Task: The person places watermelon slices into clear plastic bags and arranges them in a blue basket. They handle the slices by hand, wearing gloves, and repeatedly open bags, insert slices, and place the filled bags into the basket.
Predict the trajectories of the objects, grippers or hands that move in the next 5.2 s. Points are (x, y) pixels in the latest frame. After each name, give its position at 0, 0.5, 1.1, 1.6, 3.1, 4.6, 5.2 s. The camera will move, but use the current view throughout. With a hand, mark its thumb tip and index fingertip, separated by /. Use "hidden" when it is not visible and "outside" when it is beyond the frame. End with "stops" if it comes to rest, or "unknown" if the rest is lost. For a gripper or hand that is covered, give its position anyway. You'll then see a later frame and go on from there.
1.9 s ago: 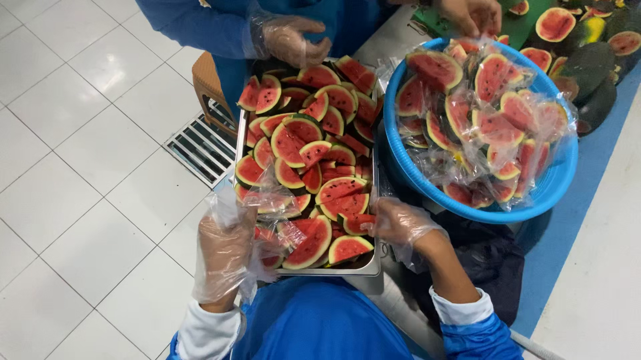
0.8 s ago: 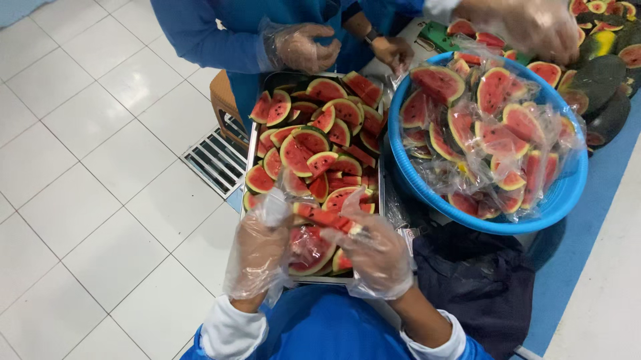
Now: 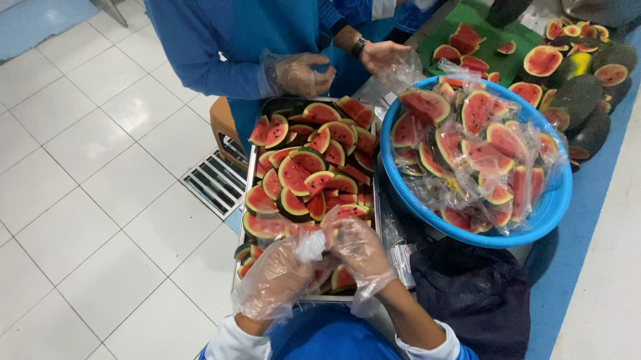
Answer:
bunch of clear plastic bags: (309, 247) (315, 254) (308, 262) (296, 259) (281, 274) (282, 301) (285, 297)
watermelon slice: hidden hidden hidden (343, 236) (501, 163) stops
clear plastic bag: (319, 240) (319, 246) (319, 273) (338, 265) (500, 158) stops
clear plastic bag: hidden hidden hidden hidden (300, 238) (299, 265) (306, 261)
left hand: (324, 251)/(327, 245) (326, 265)/(327, 244) (314, 277)/(313, 248) (317, 266)/(314, 258) (272, 227)/(269, 214) (304, 266)/(297, 249) (301, 277)/(303, 257)
right hand: (326, 246)/(329, 230) (328, 266)/(315, 249) (328, 253)/(324, 238) (365, 240)/(362, 226) (320, 231)/(319, 232) (293, 287)/(290, 281) (302, 291)/(292, 269)

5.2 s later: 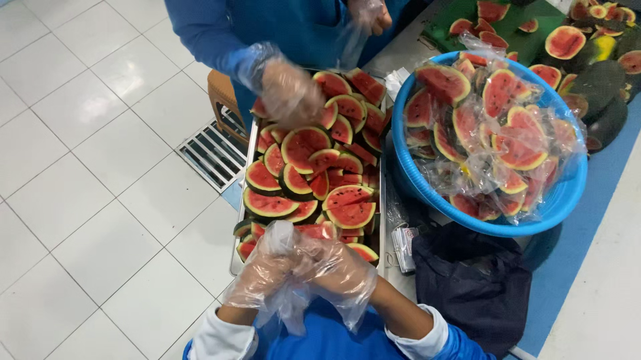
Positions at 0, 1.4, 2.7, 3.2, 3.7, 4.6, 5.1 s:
bunch of clear plastic bags: (283, 280) (263, 247) (307, 221) (312, 232) (314, 236) (321, 241) (300, 237)
watermelon slice: (352, 215) (351, 217) (336, 212) (330, 214) hidden hidden (326, 232)
clear plastic bag: (306, 245) (299, 218) (316, 203) (314, 216) (310, 225) (313, 230) (327, 237)
left hand: (300, 261)/(303, 241) (281, 215)/(282, 227) (310, 226)/(311, 212) (306, 241)/(308, 226) (310, 242)/(314, 222) (321, 255)/(332, 237) (312, 253)/(309, 226)
right hand: (301, 275)/(291, 252) (368, 220)/(371, 208) (347, 223)/(355, 216) (327, 221)/(330, 222) (336, 248)/(329, 232) (325, 250)/(321, 232) (337, 230)/(341, 221)

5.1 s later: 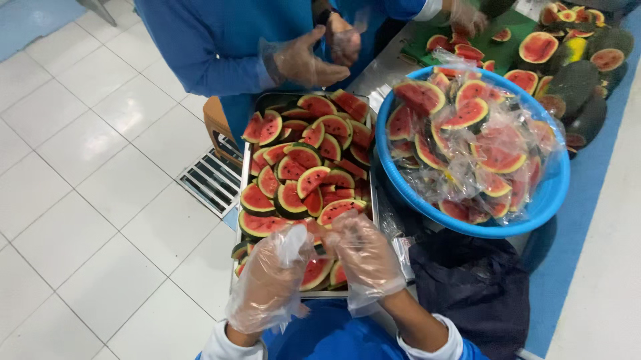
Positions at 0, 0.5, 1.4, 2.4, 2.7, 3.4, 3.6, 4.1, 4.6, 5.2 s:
bunch of clear plastic bags: (293, 247) (279, 282) (282, 265) (279, 264) (275, 277) (263, 297) (260, 296) (271, 295) (278, 298) (259, 280)
watermelon slice: (319, 240) (546, 174) (529, 143) stops
clear plastic bag: (319, 245) (555, 160) (540, 132) stops
clear plastic bag: hidden hidden hidden (284, 232) (288, 228) (311, 239) (318, 249) (311, 221) (291, 258) (335, 220)
left hand: (306, 262)/(302, 236) (275, 219)/(272, 228) (267, 210)/(267, 207) (282, 229)/(269, 207) (266, 230)/(268, 225) (257, 223)/(279, 231) (286, 250)/(282, 243) (285, 243)/(286, 239) (288, 257)/(284, 241) (271, 240)/(271, 241)
right hand: (329, 238)/(332, 229) (604, 108)/(617, 105) (290, 261)/(291, 244) (300, 244)/(297, 241) (324, 233)/(320, 214) (363, 223)/(351, 224) (353, 228)/(348, 229) (332, 239)/(336, 229) (281, 280)/(273, 265) (345, 228)/(351, 235)

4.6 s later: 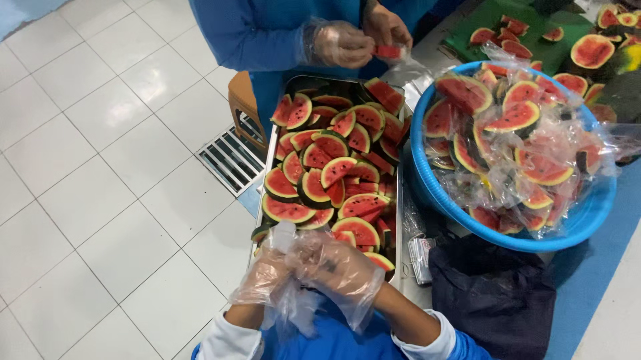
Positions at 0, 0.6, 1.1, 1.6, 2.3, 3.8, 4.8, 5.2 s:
bunch of clear plastic bags: (290, 288) (275, 269) (294, 278) (298, 286) (287, 264) (283, 259) (287, 261) (303, 238)
watermelon slice: (364, 205) (364, 205) (364, 205) (364, 205) (364, 205) (360, 203) (334, 236) (333, 238)
clear plastic bag: (309, 250) (358, 216) (329, 236) (327, 250) (332, 230) (308, 223) (316, 240) (327, 241)
left hand: (305, 249)/(301, 232) (291, 230)/(291, 231) (324, 240)/(317, 228) (321, 256)/(324, 247) (307, 243)/(302, 249) (299, 220)/(305, 218) (305, 221)/(307, 226) (317, 235)/(321, 225)
right hand: (299, 272)/(292, 256) (368, 226)/(373, 234) (339, 259)/(353, 256) (318, 279)/(313, 254) (351, 236)/(362, 232) (371, 198)/(377, 207) (338, 243)/(337, 221) (340, 242)/(338, 225)

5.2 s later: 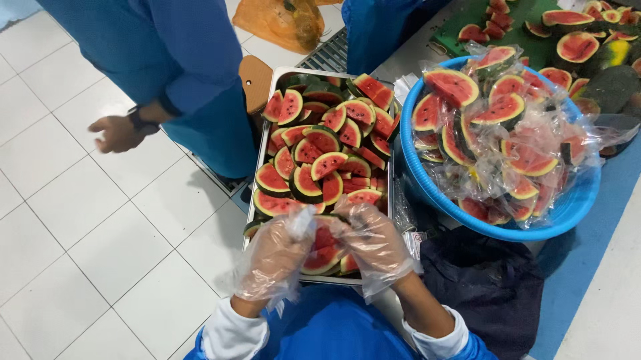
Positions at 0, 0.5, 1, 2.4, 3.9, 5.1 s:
bunch of clear plastic bags: (297, 230) (314, 233) (314, 235) (297, 270) (308, 264) (276, 275)
watermelon slice: (327, 228) (336, 228) (340, 225) (563, 131) hidden (557, 106)
clear plastic bag: (320, 232) (330, 231) (332, 227) (584, 132) (562, 116) (562, 116)
clear plastic bag: hidden hidden hidden hidden (310, 228) (332, 222)
left hand: (312, 227)/(315, 217) (324, 241)/(338, 223) (330, 244)/(337, 233) (285, 203)/(285, 219) (309, 216)/(303, 207) (288, 198)/(288, 198)
right hand: (334, 233)/(332, 217) (339, 219)/(339, 212) (341, 240)/(341, 223) outside (315, 238)/(327, 241) (380, 224)/(381, 228)

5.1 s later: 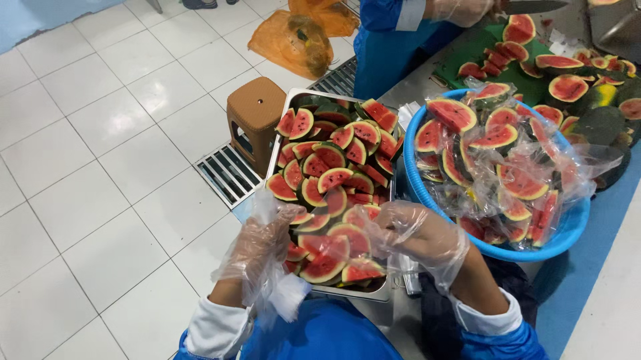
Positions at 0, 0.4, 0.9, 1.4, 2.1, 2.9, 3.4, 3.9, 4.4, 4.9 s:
bunch of clear plastic bags: (277, 280) (280, 281) (292, 283) (293, 283) (289, 274) (281, 280) (278, 283) (279, 286) (252, 267) (257, 264)
clear plastic bag: (335, 232) (347, 243) (336, 227) (316, 250) (322, 242) (313, 238) (313, 247) (310, 253) (297, 241) (303, 246)
left hand: (296, 206)/(295, 207) (321, 248)/(314, 238) (320, 243)/(311, 239) (320, 254)/(311, 241) (303, 226)/(299, 230) (308, 245)/(315, 239) (298, 238)/(300, 237) (303, 252)/(293, 252) (262, 226)/(259, 237) (274, 229)/(274, 233)
right hand: (381, 237)/(382, 242) (381, 240)/(381, 237) (345, 235)/(342, 233) (312, 271)/(315, 257) (333, 248)/(327, 241) (317, 255)/(304, 234) (310, 261)/(312, 249) (315, 257)/(324, 257) (358, 201)/(370, 200) (352, 211)/(377, 208)

